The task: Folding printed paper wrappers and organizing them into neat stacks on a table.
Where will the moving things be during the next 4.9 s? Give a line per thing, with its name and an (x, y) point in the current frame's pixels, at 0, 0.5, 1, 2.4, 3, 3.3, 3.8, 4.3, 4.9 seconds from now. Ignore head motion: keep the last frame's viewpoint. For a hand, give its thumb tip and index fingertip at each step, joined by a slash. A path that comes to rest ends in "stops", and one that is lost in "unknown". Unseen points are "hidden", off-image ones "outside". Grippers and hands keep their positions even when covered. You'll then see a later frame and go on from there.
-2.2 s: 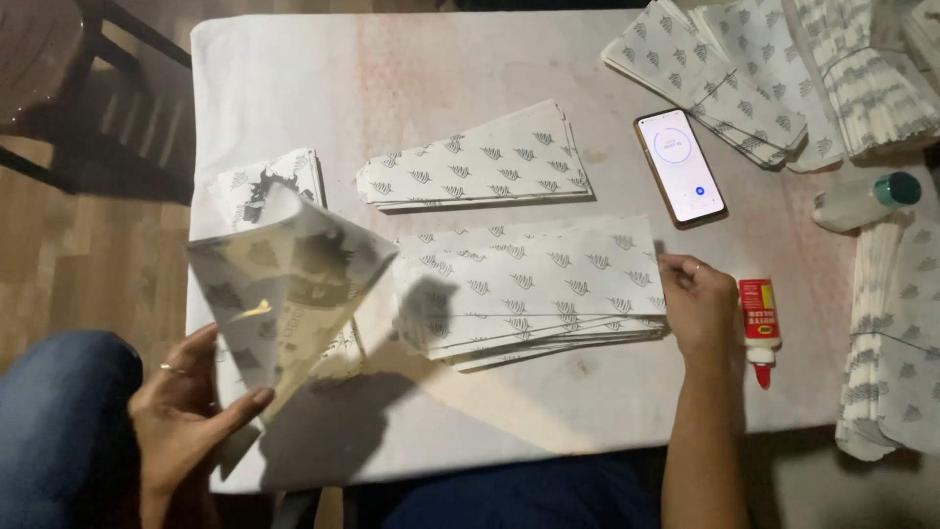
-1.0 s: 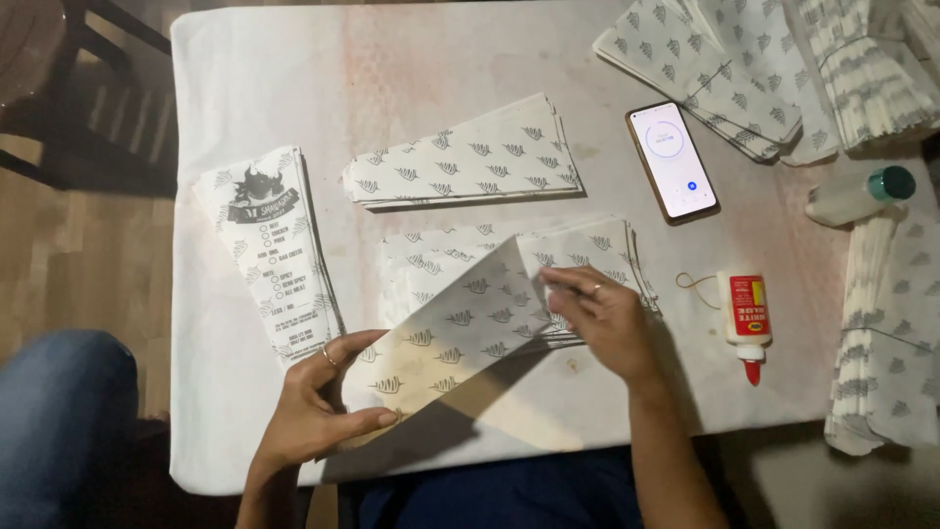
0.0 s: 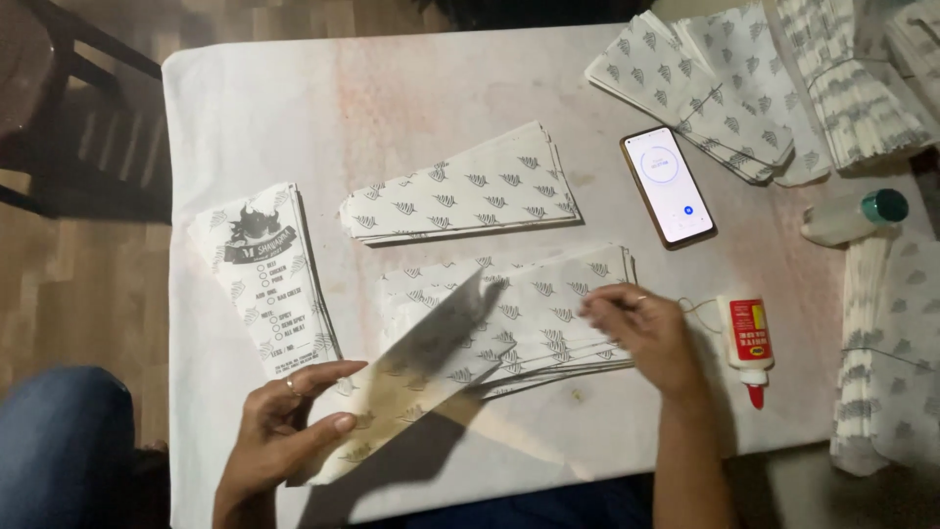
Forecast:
printed paper wrapper: (411, 375) (424, 392) (217, 353) (488, 337) hidden hidden hidden hidden hidden
printed paper wrapper: hidden (571, 323) (509, 316) hidden hidden hidden hidden hidden hidden
printed paper wrapper: (463, 188) (463, 188) (463, 188) (465, 184) (527, 275) (528, 294) (532, 310) (530, 319) (498, 342)
left hand: (352, 422)/(353, 371) (341, 412)/(356, 384) (274, 365)/(267, 350) (435, 219)/(434, 180) (492, 305)/(499, 244) (492, 363)/(498, 269) (483, 369)/(487, 293) (469, 385)/(487, 303) (423, 399)/(444, 309)
right hand: (597, 311)/(585, 304) (616, 306)/(620, 295) (607, 288)/(614, 289) (571, 344)/(564, 312) (613, 294)/(617, 250) (600, 292)/(612, 292) (627, 280)/(627, 315) (630, 287)/(625, 315) (640, 314)/(646, 288)

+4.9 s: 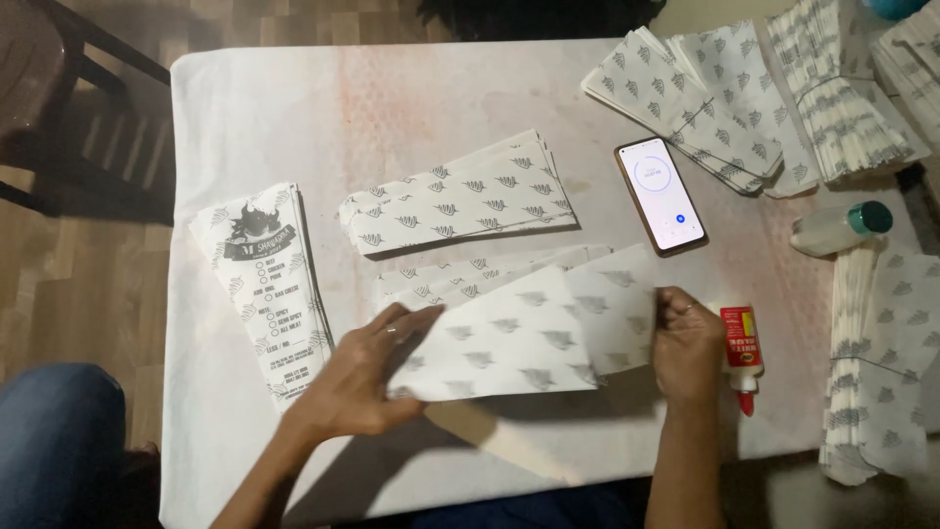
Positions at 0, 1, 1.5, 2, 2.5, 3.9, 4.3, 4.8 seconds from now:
printed paper wrapper: (492, 341) (501, 375) (246, 332) (522, 311) (494, 319) hidden hidden hidden
printed paper wrapper: (609, 309) (507, 284) hidden hidden hidden hidden hidden hidden
printed paper wrapper: (463, 197) (463, 197) (463, 197) (463, 197) (468, 189) (529, 316) (517, 328) (341, 357)
left hand: (416, 395)/(440, 307) (415, 429)/(441, 332) (221, 435)/(180, 353) (508, 387)/(484, 275) (431, 224)/(430, 180) (449, 385)/(452, 311) (438, 401)/(439, 324) (286, 441)/(270, 367)
right hand: (633, 316)/(639, 290) (603, 337)/(604, 316) (641, 308)/(643, 288) (636, 313)/(644, 286) (568, 342)/(570, 333) (615, 308)/(616, 292) (608, 315)/(608, 290) (657, 288)/(665, 277)

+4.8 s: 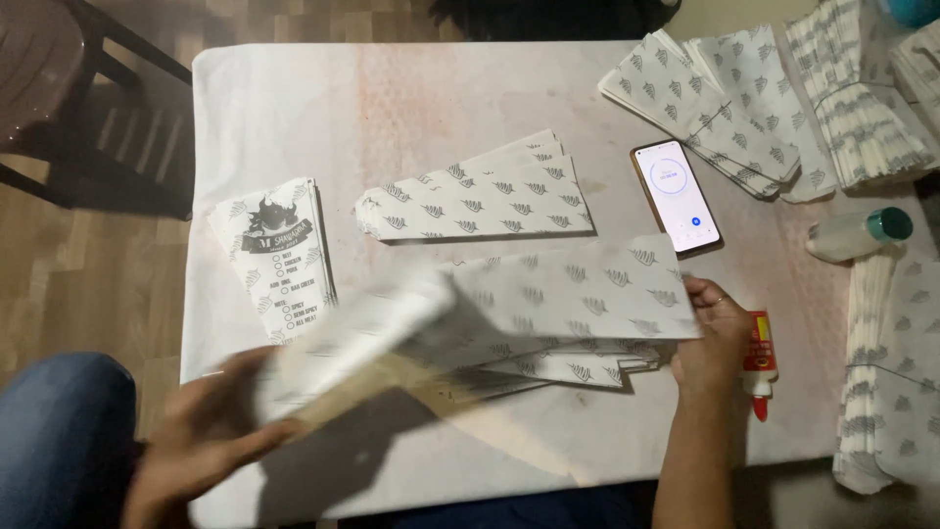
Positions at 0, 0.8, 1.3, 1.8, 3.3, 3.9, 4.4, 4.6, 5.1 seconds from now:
printed paper wrapper: (352, 350) (502, 369) (291, 345) (508, 368) hidden hidden hidden hidden hidden
printed paper wrapper: (566, 298) (496, 300) hidden hidden hidden hidden hidden hidden hidden
printed paper wrapper: hidden hidden (537, 308) (500, 293) hidden hidden hidden hidden hidden
printed paper wrapper: (477, 195) (477, 195) (477, 195) (477, 195) (555, 281) (541, 334) (284, 332) (287, 347) (493, 379)
printed paper wrapper: hidden hidden hidden hidden hidden hidden (532, 295) (515, 305) (496, 297)
left hand: (295, 432)/(281, 359) (434, 441)/(437, 373) (239, 444)/(193, 372) (443, 431)/(451, 352) (474, 344)/(489, 269) (455, 397)/(460, 316) (243, 426)/(201, 362) (243, 449)/(197, 372) (420, 452)/(423, 366)
right hand: (667, 289)/(676, 278) (592, 345)/(593, 312) (644, 314)/(646, 295) (592, 359)/(594, 335) (641, 289)/(649, 263) (614, 320)/(617, 298) (640, 308)/(645, 291) (632, 304)/(628, 296) (574, 353)/(574, 329)

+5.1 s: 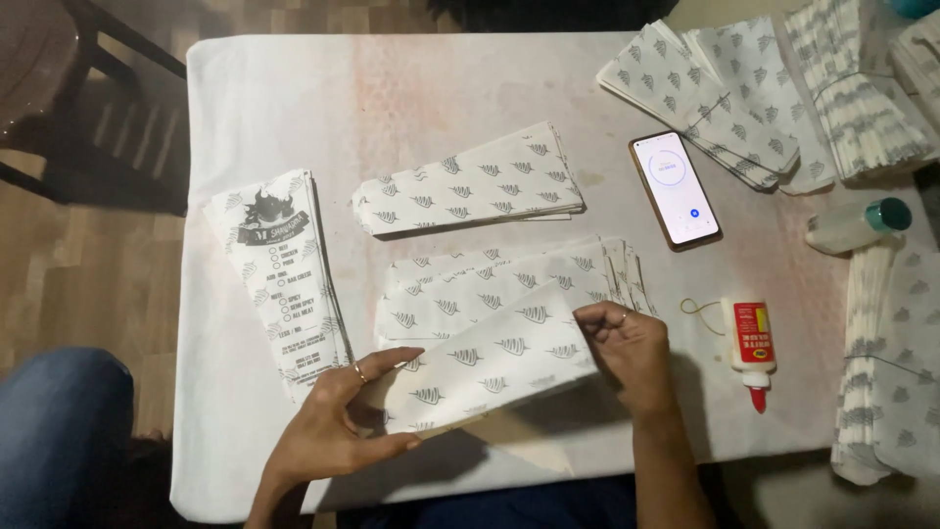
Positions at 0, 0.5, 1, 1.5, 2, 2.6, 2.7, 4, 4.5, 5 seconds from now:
printed paper wrapper: (488, 364) (294, 346) (483, 321) (524, 295) (520, 297) (520, 297) (520, 297) hidden hidden hidden
printed paper wrapper: hidden (535, 288) (469, 272) hidden hidden hidden hidden hidden hidden hidden
printed paper wrapper: (470, 182) (470, 182) (470, 182) (482, 175) (484, 177) (481, 183) (503, 223) (424, 337) (505, 337) (290, 341)
printed paper wrapper: hidden hidden hidden hidden hidden hidden hidden (554, 288) (489, 276) hidden
left hand: (416, 439)/(419, 354) (248, 443)/(215, 359) (418, 397)/(426, 328) (434, 213)/(455, 170) (430, 201)/(443, 169) (455, 247)/(447, 173) (466, 281)/(467, 208) (376, 406)/(371, 330) (432, 415)/(429, 335) (252, 433)/(207, 359)
right hand: (570, 341)/(569, 317) (650, 294)/(657, 273) (595, 313)/(594, 275) (626, 300)/(618, 291) (655, 304)/(659, 288) (659, 281)/(656, 270) (658, 262)/(655, 243) (618, 279)/(613, 274) (582, 331)/(594, 292) (635, 280)/(639, 273)

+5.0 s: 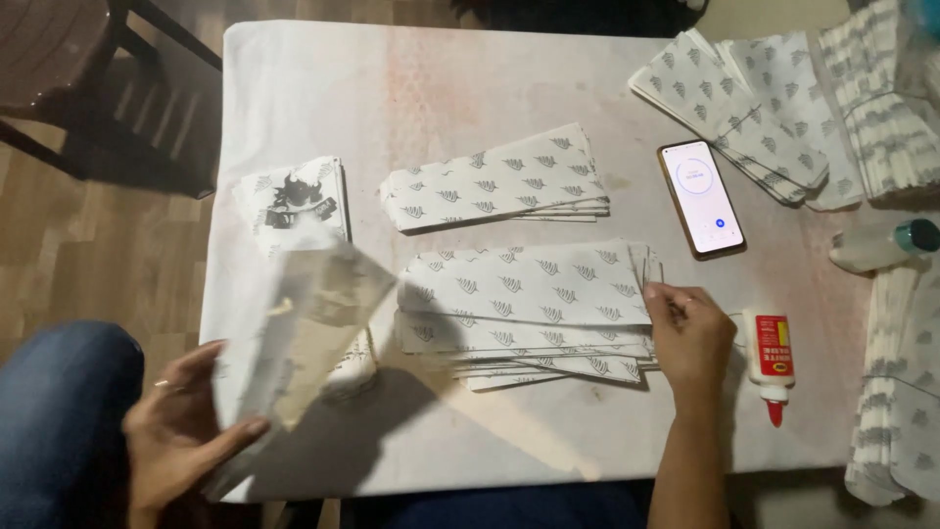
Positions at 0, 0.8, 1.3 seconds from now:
printed paper wrapper: (301, 335) (527, 300) (524, 303)
left hand: (261, 426)/(220, 348) (389, 321)/(377, 266) (436, 179)/(453, 166)
right hand: (651, 293)/(654, 286) (655, 307)/(650, 297) (678, 313)/(675, 308)

